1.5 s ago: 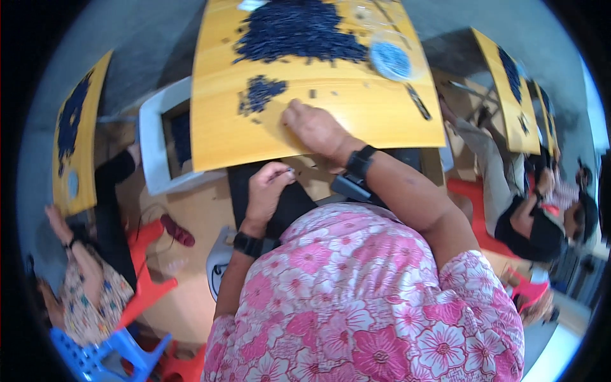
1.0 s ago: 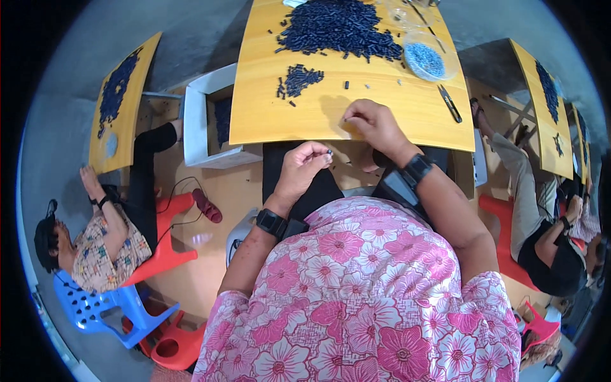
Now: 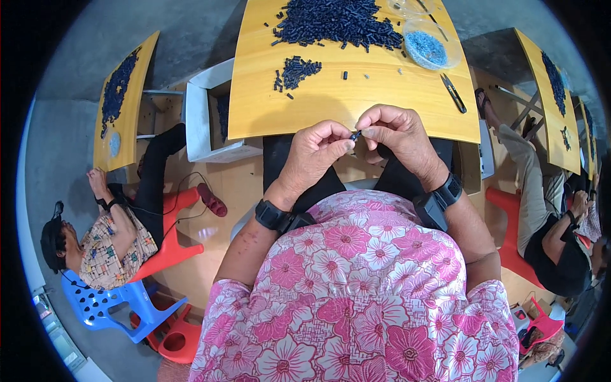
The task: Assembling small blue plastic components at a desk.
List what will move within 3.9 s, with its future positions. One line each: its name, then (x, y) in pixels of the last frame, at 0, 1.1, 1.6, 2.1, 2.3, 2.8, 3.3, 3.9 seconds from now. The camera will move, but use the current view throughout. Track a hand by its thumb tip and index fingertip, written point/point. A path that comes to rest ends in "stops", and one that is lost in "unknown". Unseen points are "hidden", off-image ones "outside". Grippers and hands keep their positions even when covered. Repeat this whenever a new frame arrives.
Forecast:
right hand: (365, 129)/(360, 128) (360, 139)/(356, 134) (355, 139)/(351, 136) (355, 127)/(346, 124) (352, 123)/(344, 126) (351, 128)/(346, 132) (352, 128)/(345, 132) (351, 130)/(342, 127)

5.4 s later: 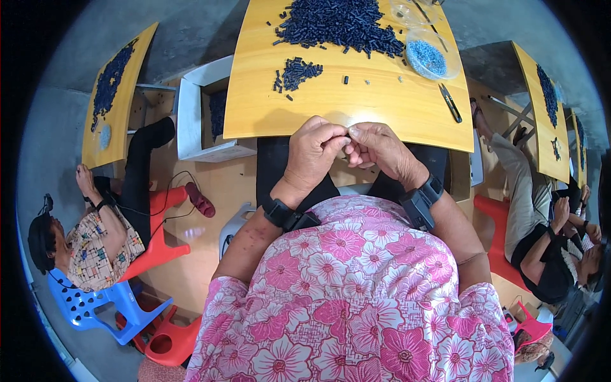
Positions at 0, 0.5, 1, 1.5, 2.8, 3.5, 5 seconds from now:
left hand: (343, 140)/(343, 134) (342, 138)/(343, 130) (358, 144)/(355, 125) (356, 143)/(351, 120) (344, 136)/(345, 129) (344, 137)/(345, 125) (329, 152)/(331, 129)
right hand: (354, 130)/(346, 145) (352, 130)/(347, 143) (351, 140)/(344, 131) (349, 139)/(341, 130) (359, 122)/(349, 139) (356, 128)/(350, 140) (468, 127)/(468, 118)

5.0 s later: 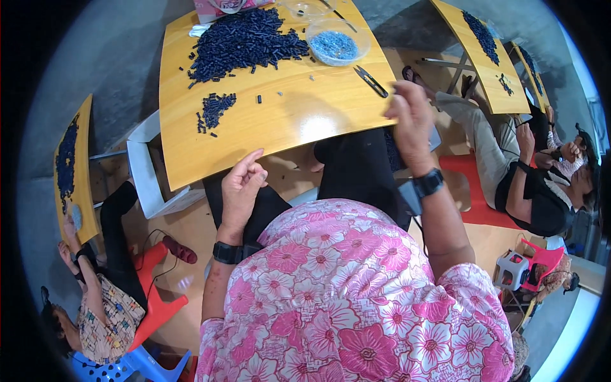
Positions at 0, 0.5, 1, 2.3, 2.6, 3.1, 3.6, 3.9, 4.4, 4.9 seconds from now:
small dark blue plastic cap: (259, 99) (259, 99) (259, 99) (261, 102) (257, 106) (260, 109) (267, 130) (269, 140) stops
left hand: (264, 172)/(260, 150) (265, 182)/(266, 167) (265, 180)/(267, 166) (267, 180)/(269, 167) (266, 180)/(269, 168) (267, 181)/(269, 167) (260, 164)/(260, 143) (266, 154)/(267, 136) (266, 147)/(268, 139) (263, 149)/(268, 142)
right hand: (392, 98)/(391, 89) (422, 128)/(423, 120) (300, 116)/(296, 112) (269, 107)/(268, 99) (267, 112)/(267, 101) (267, 111)/(269, 107) (275, 131)/(271, 132) (277, 138)/(273, 146) (279, 136)/(274, 146) (275, 143)/(272, 139)

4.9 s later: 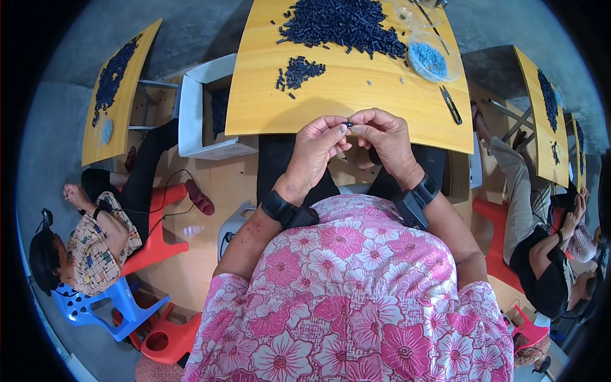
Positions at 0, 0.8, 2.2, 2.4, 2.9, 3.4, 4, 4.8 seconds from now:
tiny pale blue plastic insert: (369, 83) (369, 83) (371, 87) (371, 87) (371, 87) (371, 88) (378, 86) (375, 104)
right hand: (354, 127)/(352, 122) (362, 123)/(357, 121) (380, 92)/(380, 88) (380, 92)/(380, 89) (378, 92)/(379, 89) (379, 92)/(377, 89) (385, 86)/(384, 83) (395, 102)/(394, 97)

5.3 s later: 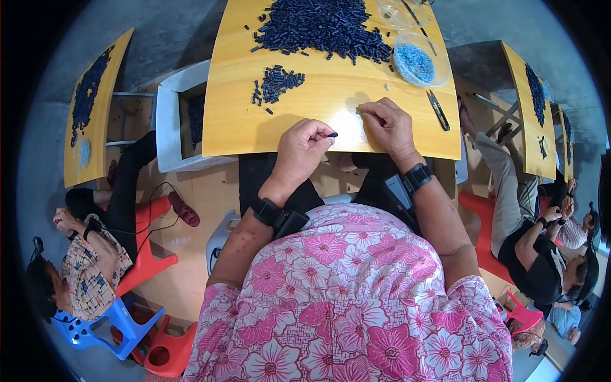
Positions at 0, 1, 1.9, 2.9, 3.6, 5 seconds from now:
right hand: (368, 117)/(363, 111) (368, 110)/(366, 107) (382, 109)/(379, 104) (395, 97)/(392, 93) (391, 97)/(392, 95) (390, 108)/(397, 105)

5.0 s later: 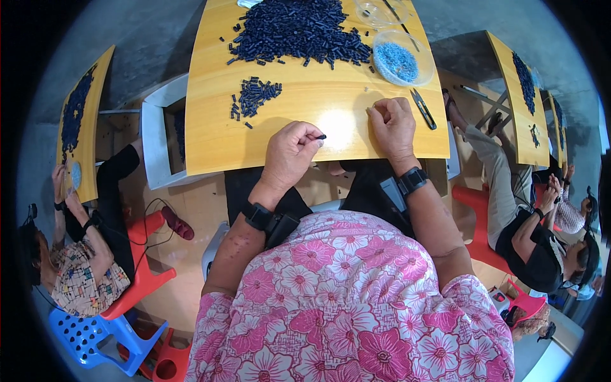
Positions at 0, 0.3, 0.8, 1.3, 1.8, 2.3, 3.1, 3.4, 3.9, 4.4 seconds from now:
small dark blue plastic cap: hidden (321, 137) (323, 137) (322, 137) (323, 135) (322, 131) (320, 127) (318, 128) (318, 128) (326, 160)
tiny pale blue plastic insert: (366, 89) (366, 89) (366, 89) (362, 97) (358, 104) hidden hidden hidden hidden hidden
right hand: (373, 111)/(381, 107) (377, 110)/(378, 107) (364, 111)/(364, 110) (365, 108)/(365, 105) (363, 107)/(364, 105) (337, 127)/(336, 120) (330, 136)/(326, 121) (327, 134)/(324, 125) (348, 123)/(343, 112) (383, 161)/(388, 164)

